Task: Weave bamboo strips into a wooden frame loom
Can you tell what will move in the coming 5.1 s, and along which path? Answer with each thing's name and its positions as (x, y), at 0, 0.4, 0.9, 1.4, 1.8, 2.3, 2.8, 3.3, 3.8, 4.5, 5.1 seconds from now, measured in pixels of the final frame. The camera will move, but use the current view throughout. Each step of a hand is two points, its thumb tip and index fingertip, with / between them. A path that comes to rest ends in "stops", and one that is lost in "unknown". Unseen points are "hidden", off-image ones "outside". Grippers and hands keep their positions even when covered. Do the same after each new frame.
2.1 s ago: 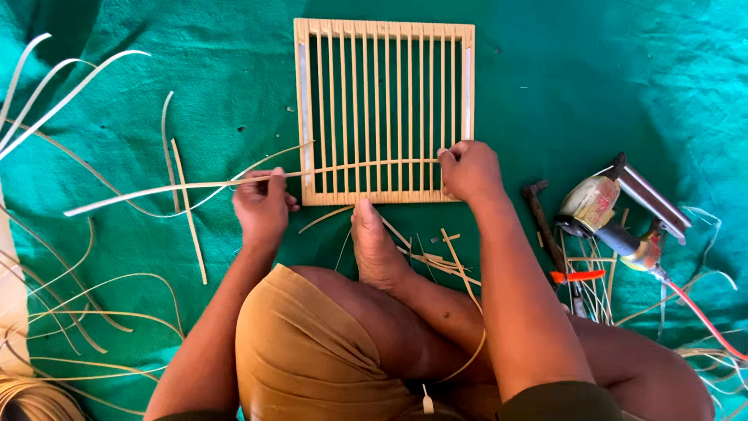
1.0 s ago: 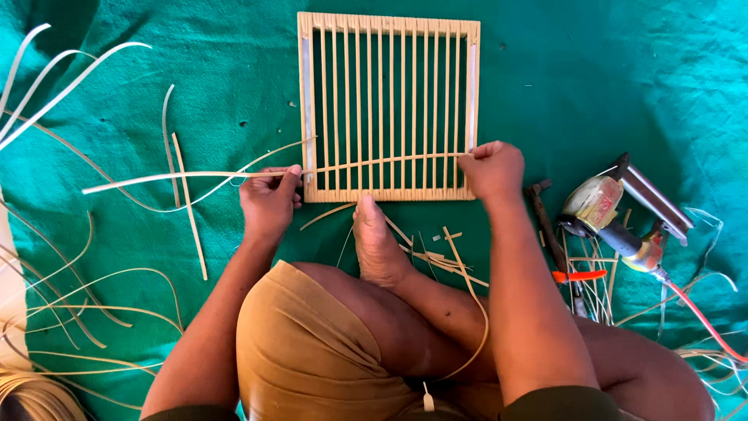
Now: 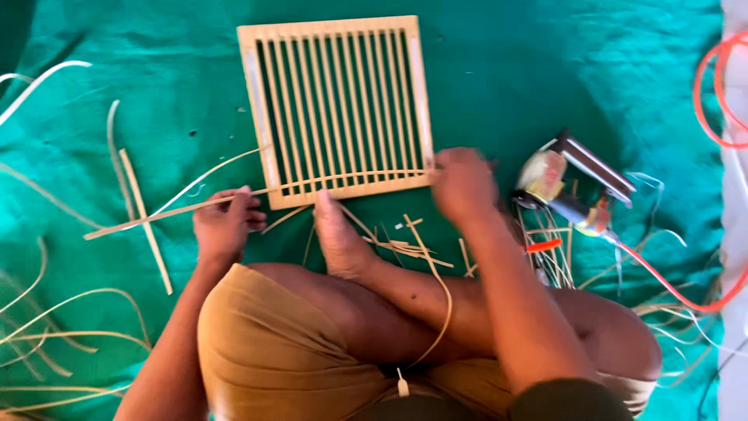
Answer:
long bamboo strip: (292, 185) (319, 180) (338, 179) (342, 184) (346, 210) (346, 210) (346, 210) (336, 193) stops
left hand: (246, 188)/(249, 194) (258, 190)/(258, 196) (265, 195)/(265, 204) (246, 220)/(263, 225) (201, 341)/(194, 325) outside (410, 354)/(396, 334) (345, 178)/(340, 175) (348, 184)/(346, 188) (351, 188)/(350, 191) (400, 181)/(398, 182)
right hand: (439, 174)/(439, 162) (439, 172)/(443, 174) (458, 174)/(461, 177) (378, 218)/(374, 195) (379, 259)/(391, 253) (396, 297)/(403, 281) (391, 335)/(399, 309) (373, 201)/(363, 172) (369, 189)/(371, 185) (371, 188)/(374, 192) (411, 182)/(415, 184)

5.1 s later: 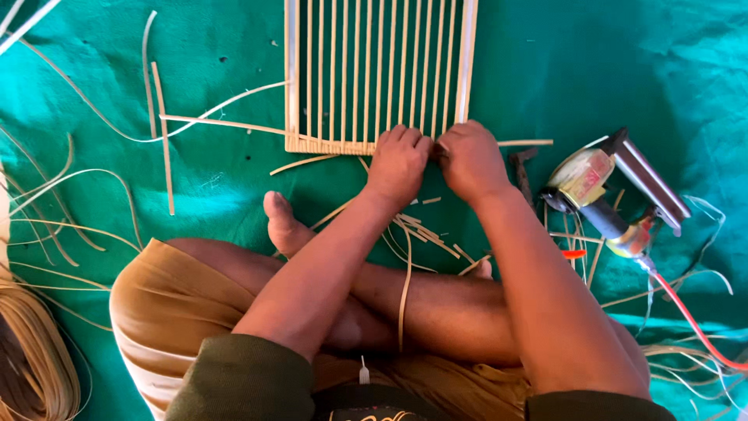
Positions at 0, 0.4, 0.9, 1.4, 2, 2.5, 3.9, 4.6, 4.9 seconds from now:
square wooden frame loom: (379, 61) (380, 58) (378, 65) (380, 63) (377, 64) (373, 63) (371, 70) (334, 54) (347, 61)
long bamboo strip: (356, 144) (355, 141) (352, 141) (359, 143) (344, 143) (345, 145) (338, 151) (326, 154) (326, 154)
long bamboo strip: (124, 136) (124, 136) (124, 136) (124, 136) (124, 136) (124, 136) (124, 136) (124, 136) (105, 138)
left hand: (426, 148)/(424, 149) (427, 145)/(426, 152) (452, 149)/(446, 152) (421, 144)/(417, 142) (337, 137)/(340, 142) (317, 145)/(318, 142) (314, 146)/(316, 149) (281, 141)/(277, 138) (262, 108)/(266, 106)
right hand: (438, 153)/(442, 156) (440, 150)/(442, 159) (468, 154)/(462, 157) (455, 152)/(458, 146) (354, 156)/(356, 153) (351, 155)/(349, 148) (336, 159)/(334, 154) (287, 123)/(281, 109) (281, 113)/(284, 102)

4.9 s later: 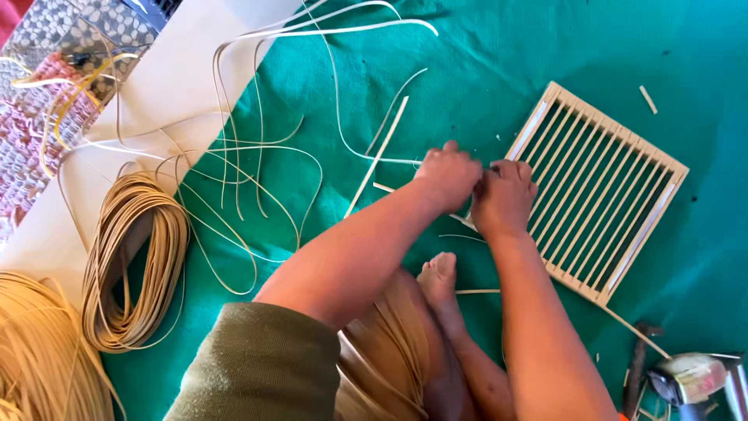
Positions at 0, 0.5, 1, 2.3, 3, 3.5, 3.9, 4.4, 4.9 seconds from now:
long bamboo strip: (342, 138) (356, 159) (325, 164) (345, 149) (369, 155) (392, 157) (400, 159) (407, 162) (408, 165)
left hand: (469, 179)/(467, 177) (482, 205)/(480, 207) (454, 180)/(450, 185) (428, 190)/(424, 190) (425, 188)/(421, 189) (449, 191)/(442, 193) (445, 193)/(447, 193) (432, 187)/(437, 189) (424, 185)/(435, 187)
right hand: (476, 189)/(482, 181) (504, 215)/(505, 219) (489, 215)/(484, 205) (496, 208)/(498, 212) (514, 217)/(518, 222) (536, 225)/(533, 230) (542, 229)/(532, 235) (554, 235)/(547, 237) (567, 243)/(568, 247)

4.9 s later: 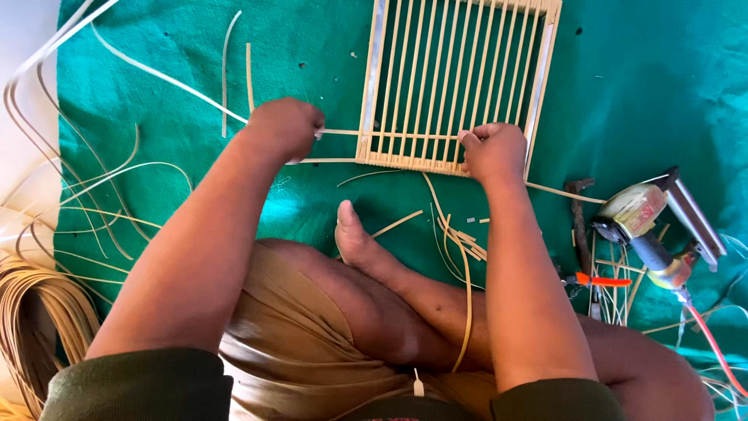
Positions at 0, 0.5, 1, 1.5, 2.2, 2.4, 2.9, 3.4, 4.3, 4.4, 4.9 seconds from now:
square wooden frame loom: (458, 80) (458, 80) (458, 80) (458, 80) (458, 80) (458, 80) (458, 80) (458, 85) (462, 92) stops
long bamboo strip: (269, 127) (290, 128) (291, 129) (292, 137) (318, 137) (315, 134) (324, 134) (351, 144) (433, 157) (436, 157) (441, 159)
left hand: (301, 140)/(316, 137) (302, 133)/(310, 133) (323, 135)/(335, 137) (317, 137)/(321, 143) (343, 134)/(343, 140) (333, 131)/(334, 135) (341, 132)/(341, 135) (396, 163)/(374, 130) (392, 167)/(371, 147) (393, 166)/(371, 144) (469, 205)/(476, 183)
right hand: (466, 134)/(472, 138) (485, 137)/(491, 141) (503, 136)/(501, 143) (512, 137)/(518, 140) (537, 143)/(539, 145) (530, 138)/(540, 144) (537, 144)/(527, 147) (544, 162)/(538, 175) (612, 217)/(612, 229) (612, 219)/(611, 229) (602, 221)/(606, 232)

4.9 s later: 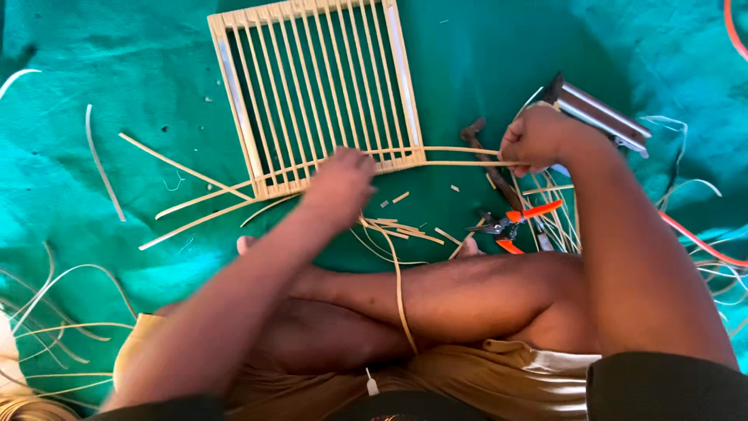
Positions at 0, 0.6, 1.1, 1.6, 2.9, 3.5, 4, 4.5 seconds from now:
left hand: (374, 191)/(371, 168) (405, 162)/(403, 157) (413, 165)/(408, 165) (379, 175)/(372, 165) (351, 178)/(343, 167) (309, 173)/(306, 171) (308, 173)/(313, 177) (274, 174)/(275, 175)
right hand: (500, 157)/(512, 165) (435, 144)/(428, 152) (429, 161)/(431, 163) (403, 164)/(400, 164) (364, 170)/(361, 174) (326, 181)/(322, 175) (321, 180)/(324, 179) (303, 189)/(294, 175)

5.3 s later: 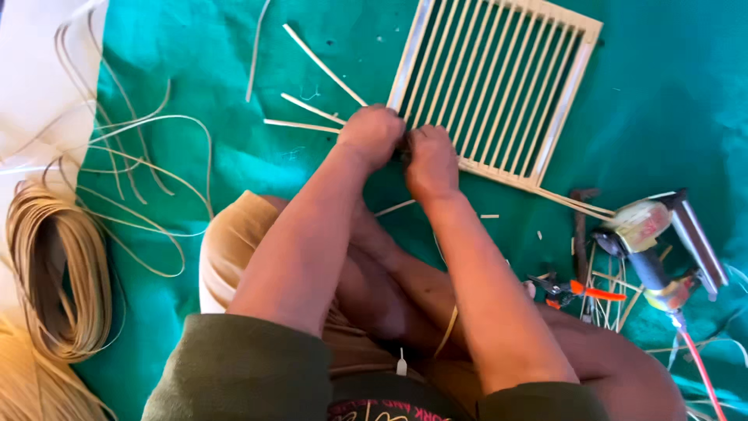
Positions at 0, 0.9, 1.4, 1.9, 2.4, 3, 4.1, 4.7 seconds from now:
long bamboo strip: (445, 156) (444, 153) (457, 151) (451, 151) (462, 150) stops
thin curved bamboo strip: (203, 126) (203, 126) (203, 126) (203, 126) (203, 126) (230, 128) (259, 165) (272, 197)
bunch of long bamboo strips: (64, 23) (64, 23) (64, 23) (64, 23) (64, 23) (64, 23) (64, 23) (221, 41)
left hand: (395, 130)/(392, 136) (453, 155)/(451, 153) (391, 125)/(390, 114) (389, 117)/(391, 115) (382, 118)/(379, 114) (231, 209)/(213, 206) (154, 127)/(89, 106) (296, 178)/(290, 166)
right hand: (407, 154)/(411, 146) (467, 167)/(470, 165) (483, 171)/(484, 169) (400, 158)/(398, 140) (355, 150)/(356, 145) (280, 175)/(271, 167) (304, 213)/(288, 207) (284, 150)/(309, 165)

